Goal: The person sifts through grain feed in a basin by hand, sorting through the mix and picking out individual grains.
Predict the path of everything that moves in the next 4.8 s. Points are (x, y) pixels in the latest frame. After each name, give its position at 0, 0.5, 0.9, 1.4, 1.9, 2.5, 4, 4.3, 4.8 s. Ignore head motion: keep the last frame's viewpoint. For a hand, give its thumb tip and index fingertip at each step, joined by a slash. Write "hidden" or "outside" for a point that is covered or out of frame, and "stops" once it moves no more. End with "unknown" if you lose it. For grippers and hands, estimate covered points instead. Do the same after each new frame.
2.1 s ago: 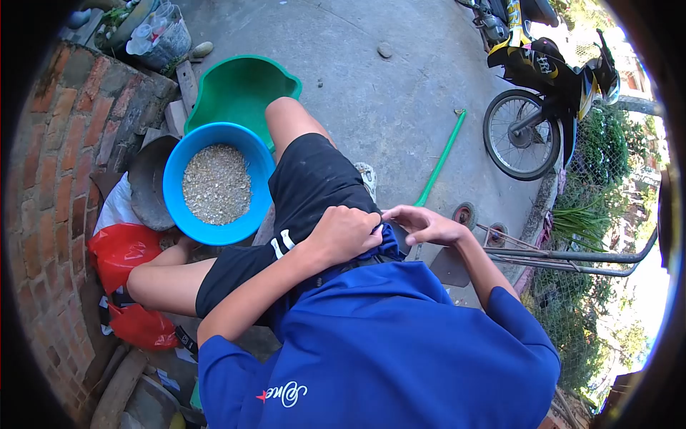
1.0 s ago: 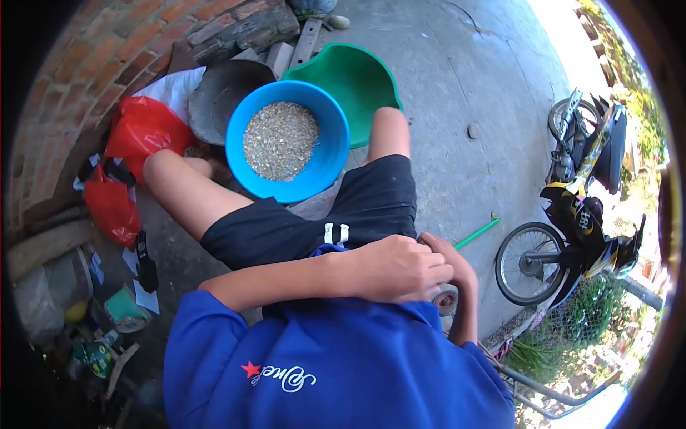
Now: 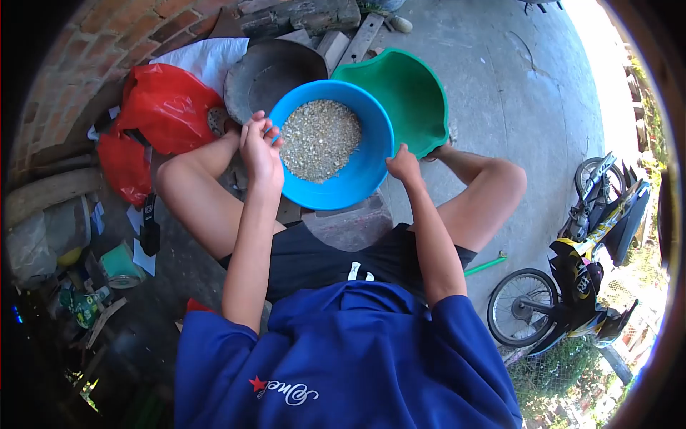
left hand: (262, 119)/(264, 114) (287, 412)/(273, 405) outside outside (224, 287)/(238, 304) (267, 125)/(266, 120) (269, 115)/(259, 112) (267, 114)/(260, 112) (268, 121)/(266, 119)
right hand: (388, 159)/(404, 146) (376, 158)/(382, 157) (380, 154)/(386, 152) (380, 153)/(391, 148) (382, 132)/(388, 124) (351, 142)/(354, 130) (346, 161)/(335, 149) (322, 155)/(314, 142) (334, 129)/(338, 113)

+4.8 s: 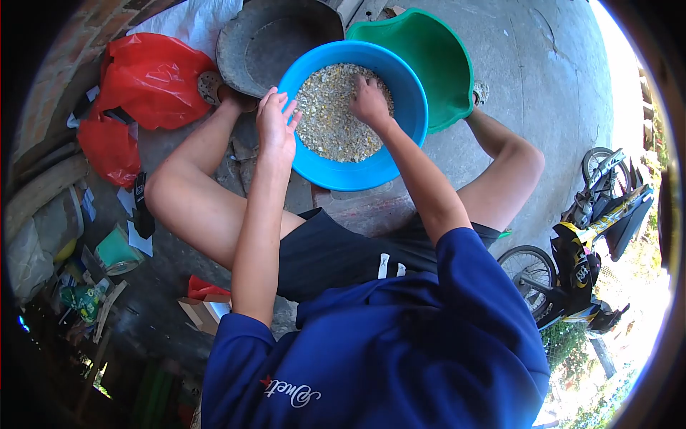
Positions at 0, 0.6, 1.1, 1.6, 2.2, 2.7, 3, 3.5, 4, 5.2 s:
handful of grain feed: hidden (350, 148) (345, 124) (352, 131) (350, 124) (347, 125) (341, 125) stops
left hand: (282, 92)/(276, 88) (308, 84)/(314, 77) (319, 101)/(337, 95) (341, 114)/(361, 112) (333, 109)/(354, 103) stops
right hand: (356, 98)/(359, 79) (343, 140)/(353, 145) (340, 119)/(344, 125) (361, 105)/(356, 119) (375, 103)/(346, 110) (383, 97)/(353, 100) (373, 104)/(364, 100) (369, 109)/(359, 116) (373, 112)/(372, 102) (356, 126)/(358, 120)

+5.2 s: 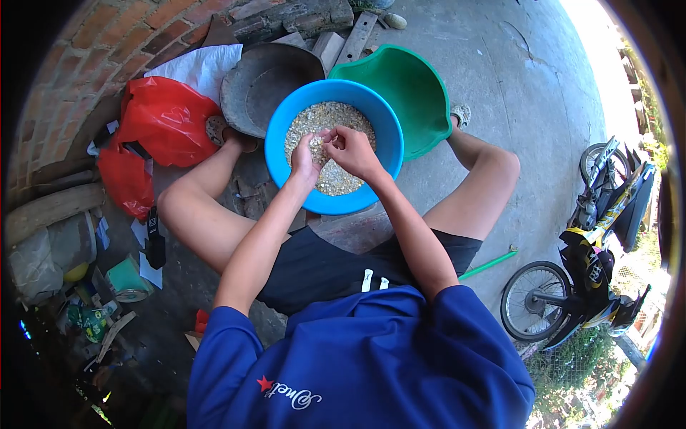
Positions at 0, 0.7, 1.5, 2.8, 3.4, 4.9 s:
left hand: (309, 134)/(326, 131) (311, 133)/(329, 130) (308, 134)/(325, 131) (321, 140)/(333, 141) (322, 140)/(331, 140) (324, 138)/(338, 139)
right hand: (328, 147)/(331, 143) (342, 136)/(338, 144) (330, 145)/(332, 146) (355, 131)/(359, 135) (329, 150)/(332, 145) (349, 127)/(349, 130)

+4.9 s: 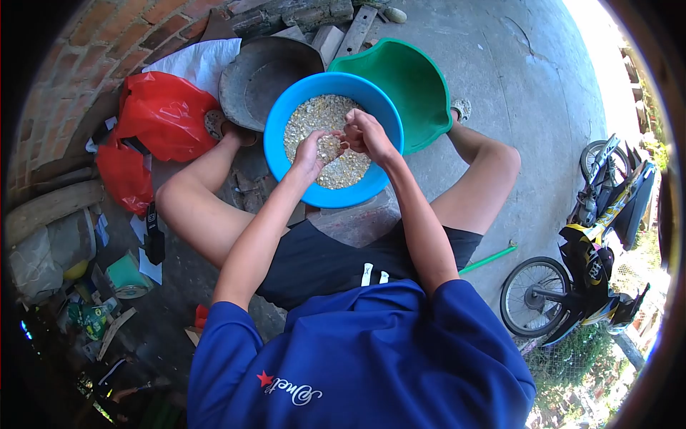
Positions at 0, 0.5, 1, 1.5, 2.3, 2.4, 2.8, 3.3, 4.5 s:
left hand: (324, 131)/(338, 132) (321, 128)/(333, 128) (317, 125)/(330, 127) (320, 130)/(339, 125) (316, 131)/(329, 125) (317, 131)/(331, 126) (317, 129)/(333, 124) (316, 129)/(329, 122) (319, 128)/(338, 118)
right hand: (349, 120)/(349, 123) (336, 125)/(331, 134) (333, 144)/(337, 140) (345, 129)/(345, 134) (339, 148)/(339, 143) (340, 143)/(342, 143) (341, 130)/(348, 144) (332, 155)/(330, 145) (345, 129)/(343, 126)

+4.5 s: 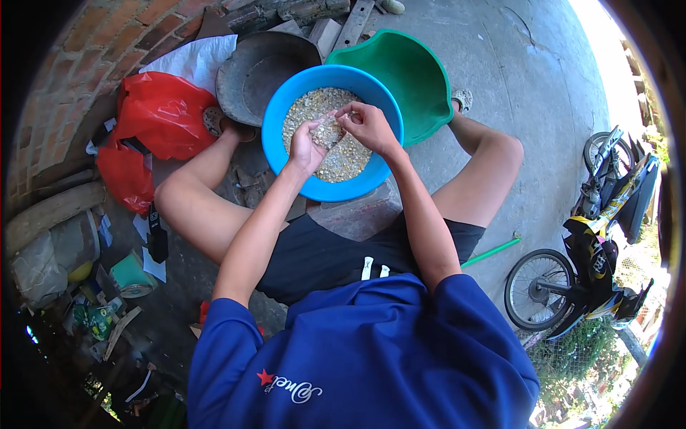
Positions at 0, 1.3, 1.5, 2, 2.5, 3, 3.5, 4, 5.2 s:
left hand: (316, 121)/(336, 111) (324, 128)/(339, 111) (329, 138)/(338, 109) (336, 134)/(340, 110) (338, 128)/(336, 116) (342, 132)/(338, 119) (320, 136)/(324, 120) (329, 140)/(329, 126) (320, 149)/(330, 143)
right hand: (342, 122)/(341, 119) (349, 108)/(346, 111) (352, 110)/(351, 114) (351, 110)/(353, 118) (350, 115)/(357, 121) (351, 118)/(360, 124) (354, 120)/(359, 130) (356, 131)/(349, 134) (353, 173)/(352, 169)

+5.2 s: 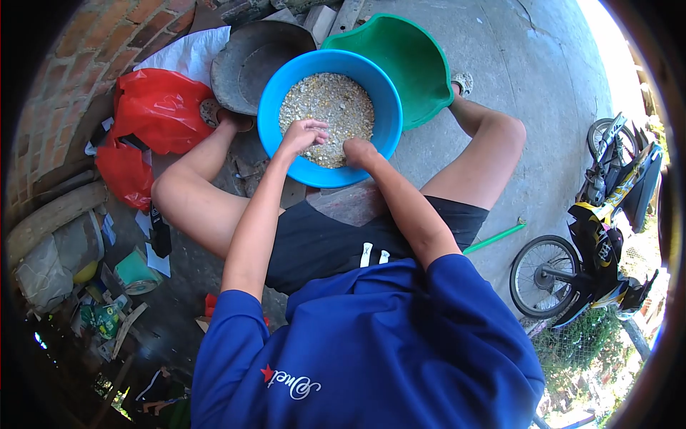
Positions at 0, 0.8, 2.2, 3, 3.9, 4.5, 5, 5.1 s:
left hand: (317, 134)/(327, 127) (311, 160)/(317, 157) (325, 165)/(320, 164) (340, 152)/(338, 151) (339, 159)/(341, 158) (336, 161)/(336, 160) (333, 151)/(335, 149) (334, 147)/(335, 146)
right hand: (352, 158)/(351, 155) (335, 155)/(335, 160) (342, 134)/(339, 139) (363, 91)/(376, 103) (352, 139)/(355, 141) (359, 140)/(361, 141) (359, 136)/(352, 131) (357, 137)/(350, 131)

